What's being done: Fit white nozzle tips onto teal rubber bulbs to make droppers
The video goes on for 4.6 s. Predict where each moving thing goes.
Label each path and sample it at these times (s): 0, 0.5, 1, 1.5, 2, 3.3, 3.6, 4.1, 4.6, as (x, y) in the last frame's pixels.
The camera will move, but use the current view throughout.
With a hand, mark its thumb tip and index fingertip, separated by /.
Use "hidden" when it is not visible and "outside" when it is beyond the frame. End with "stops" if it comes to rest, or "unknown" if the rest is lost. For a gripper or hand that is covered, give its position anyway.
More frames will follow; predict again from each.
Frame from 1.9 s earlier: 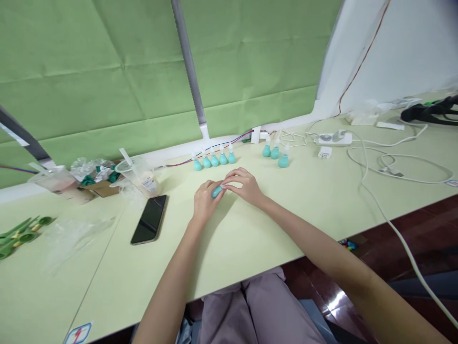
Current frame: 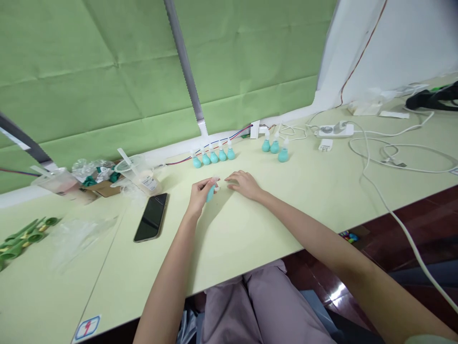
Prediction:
teal rubber bulb: (210, 194) (212, 196) (207, 193) (200, 191) (190, 194) (191, 189) stops
left hand: (215, 179)/(219, 186) (220, 183)/(221, 188) (211, 179)/(213, 186) (201, 177)/(209, 182) (191, 179)/(194, 183) (217, 190)/(220, 182) (221, 189)/(222, 183) (222, 189)/(220, 188) (222, 190)/(220, 188)
right hand: (229, 186)/(226, 183) (229, 187)/(226, 185) (228, 185)/(225, 184) (218, 186)/(213, 186) (221, 186)/(218, 188) (222, 183)/(219, 184) stops

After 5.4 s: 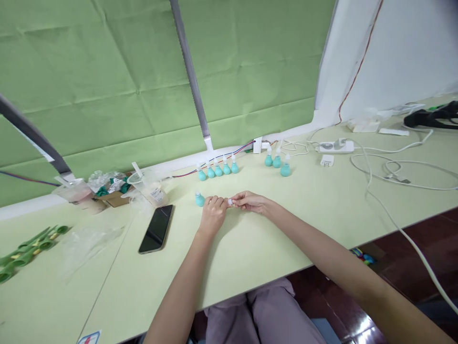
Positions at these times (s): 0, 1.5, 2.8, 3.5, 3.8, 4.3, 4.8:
teal rubber bulb: (200, 201) (200, 201) (200, 198) (220, 202) (222, 203) (223, 203) (225, 206)
white nozzle tip: (230, 202) (230, 202) (232, 194) (229, 190) (229, 192) (232, 197) (233, 200)
left hand: (227, 204)/(227, 205) (230, 203)/(228, 204) (205, 196)/(204, 193) (225, 201)/(224, 200) (227, 201)/(226, 200) (228, 203)/(227, 199) (231, 206)/(230, 202)
right hand: (231, 205)/(229, 202) (230, 203)/(232, 200) (230, 192)/(231, 192) (232, 189)/(228, 186) (232, 190)/(229, 184) (233, 196)/(233, 194) (236, 202)/(237, 199)

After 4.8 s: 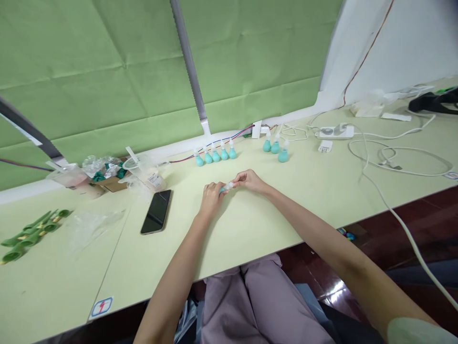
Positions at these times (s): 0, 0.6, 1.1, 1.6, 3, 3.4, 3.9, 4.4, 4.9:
teal rubber bulb: (222, 191) (223, 188) (218, 182) (222, 180) (201, 168) stops
white nozzle tip: (230, 185) (230, 183) (217, 170) (221, 168) (198, 159) (194, 156) stops
teal rubber bulb: (283, 156) (283, 156) (283, 156) (283, 156) (283, 156) (283, 156) (283, 156) (237, 165) (205, 183)
white nozzle tip: (286, 143) (286, 143) (286, 143) (286, 143) (286, 143) (286, 143) (286, 143) (246, 157) (231, 171)
left hand: (228, 192)/(227, 188) (229, 189)/(227, 183) (212, 180)/(211, 172) (214, 181)/(209, 169) (183, 178)/(188, 178) (184, 178)/(188, 178) (184, 176)/(190, 177) (212, 179)/(207, 169) (210, 180)/(206, 179)
right hand: (233, 187)/(234, 185) (232, 183)/(229, 178) (220, 190)/(216, 175) (221, 186)/(218, 182) (203, 171)/(203, 167) (199, 169)/(199, 162) (238, 145)/(239, 136) (245, 160)/(244, 157) (228, 173)/(230, 170)

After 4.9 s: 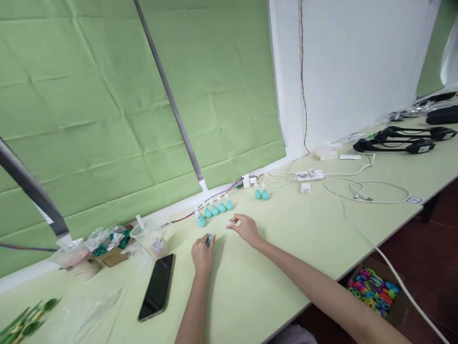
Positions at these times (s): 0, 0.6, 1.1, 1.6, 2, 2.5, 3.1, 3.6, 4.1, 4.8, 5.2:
teal rubber bulb: (209, 241) (187, 244) (190, 247) stops
white nozzle tip: (231, 225) (228, 237) (226, 238) stops
translucent white bulb collar: (211, 236) (184, 240) stops
left hand: (213, 237)/(209, 235) (191, 239)/(184, 238) (228, 243)/(225, 234) (226, 240)/(227, 234) (221, 242)/(223, 234) stops
right hand: (228, 227)/(230, 224) (225, 238)/(227, 235) (225, 233)/(227, 233) (224, 238)/(227, 238) stops

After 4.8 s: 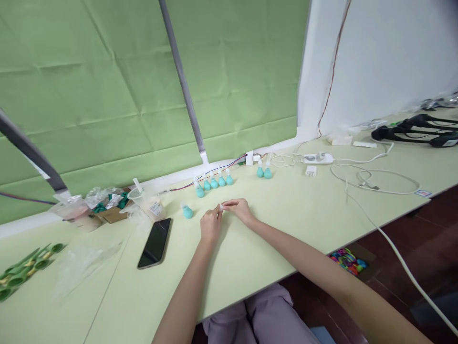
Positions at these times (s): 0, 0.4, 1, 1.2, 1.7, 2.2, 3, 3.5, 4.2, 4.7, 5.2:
teal rubber bulb: (188, 212) (188, 212) (188, 212) (188, 212) (188, 212) (192, 208) (219, 217) stops
translucent white bulb collar: (184, 206) (184, 206) (184, 206) (184, 206) (184, 206) (199, 209) (225, 213) (224, 212) (224, 211) stops
left hand: (220, 212)/(219, 206) (220, 212)/(219, 206) (213, 213)/(218, 206) (211, 212)/(214, 211) (211, 209)/(204, 200) (199, 206)/(195, 205) (222, 215)/(222, 210) stops
right hand: (222, 208)/(223, 206) (222, 208)/(222, 207) (231, 203)/(230, 203) (235, 205)/(233, 206) (235, 206)/(233, 204) (232, 199)/(228, 196) (228, 208)/(227, 210) (228, 210)/(227, 211) (230, 208)/(226, 211) (236, 198)/(232, 200) (225, 207)/(227, 209)

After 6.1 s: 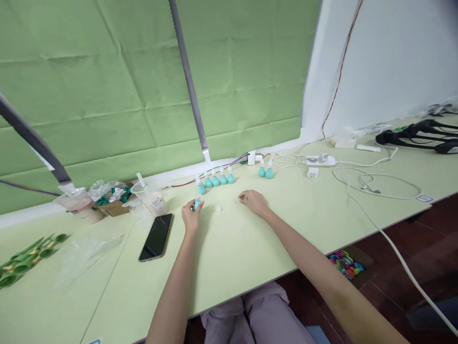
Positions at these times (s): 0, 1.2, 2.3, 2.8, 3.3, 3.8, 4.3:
teal rubber bulb: (196, 205) (182, 201) (198, 210) stops
translucent white bulb collar: (198, 200) (251, 184) (248, 197) (248, 197) (248, 197) (245, 194) (242, 191)
left hand: (201, 201)/(199, 201) (190, 198)/(186, 199) (193, 198)/(191, 193) unknown
right hand: (242, 201)/(240, 199) (247, 186)/(246, 182) (251, 186)/(254, 189) (248, 187)/(249, 189) (248, 188)/(247, 189) (245, 196)/(244, 192) (241, 193)/(242, 189)

